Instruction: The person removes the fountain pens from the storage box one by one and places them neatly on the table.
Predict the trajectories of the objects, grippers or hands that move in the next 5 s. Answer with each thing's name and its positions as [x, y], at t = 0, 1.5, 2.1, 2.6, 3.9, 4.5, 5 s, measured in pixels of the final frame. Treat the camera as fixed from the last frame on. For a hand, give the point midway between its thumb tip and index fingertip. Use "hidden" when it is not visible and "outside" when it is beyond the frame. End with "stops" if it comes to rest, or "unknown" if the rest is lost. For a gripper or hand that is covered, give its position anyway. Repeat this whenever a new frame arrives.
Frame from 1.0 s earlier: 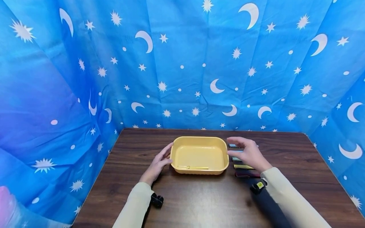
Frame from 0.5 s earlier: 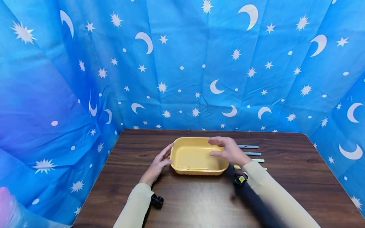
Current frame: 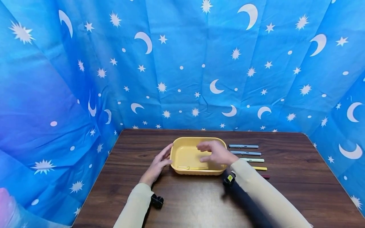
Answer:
yellow fountain pen: [194, 168] [193, 169] [194, 168] [195, 163] [203, 154] [215, 153] [226, 156]
right hand: [190, 152] [190, 165] [190, 165] [190, 162] [198, 154] [211, 154] [222, 156]

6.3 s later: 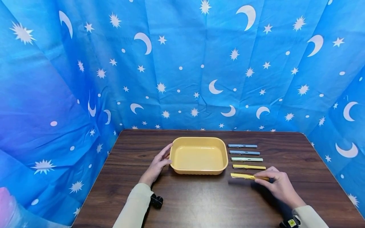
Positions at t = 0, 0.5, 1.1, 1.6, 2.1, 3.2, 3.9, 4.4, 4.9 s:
yellow fountain pen: [250, 177] [253, 183] [253, 184] [252, 183] [254, 184] [253, 183] [257, 181] stops
right hand: [245, 176] [247, 182] [248, 183] [249, 183] [249, 183] [249, 183] [252, 175] [248, 156] [228, 146]

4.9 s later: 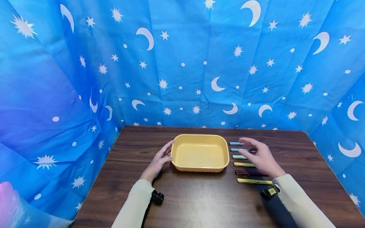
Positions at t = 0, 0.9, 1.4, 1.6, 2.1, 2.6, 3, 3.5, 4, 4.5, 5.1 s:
pale pink fountain pen: hidden hidden hidden hidden hidden hidden hidden hidden [198, 165] [197, 160] [200, 155]
right hand: [230, 144] [194, 144] [189, 159] [191, 162] [191, 164] [191, 164] [190, 163] [191, 164] [191, 162] [191, 159] [194, 157]

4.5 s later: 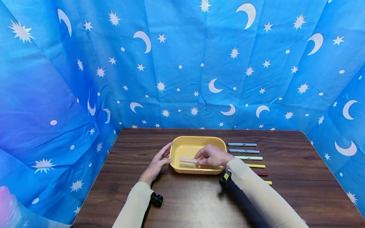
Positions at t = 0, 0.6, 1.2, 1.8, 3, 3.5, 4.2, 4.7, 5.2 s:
pale pink fountain pen: [196, 161] [199, 156] [205, 154] [224, 151] [253, 171] [256, 185] [257, 190] stops
right hand: [189, 160] [193, 158] [199, 154] [218, 150] [249, 170] [251, 183] [252, 189] stops

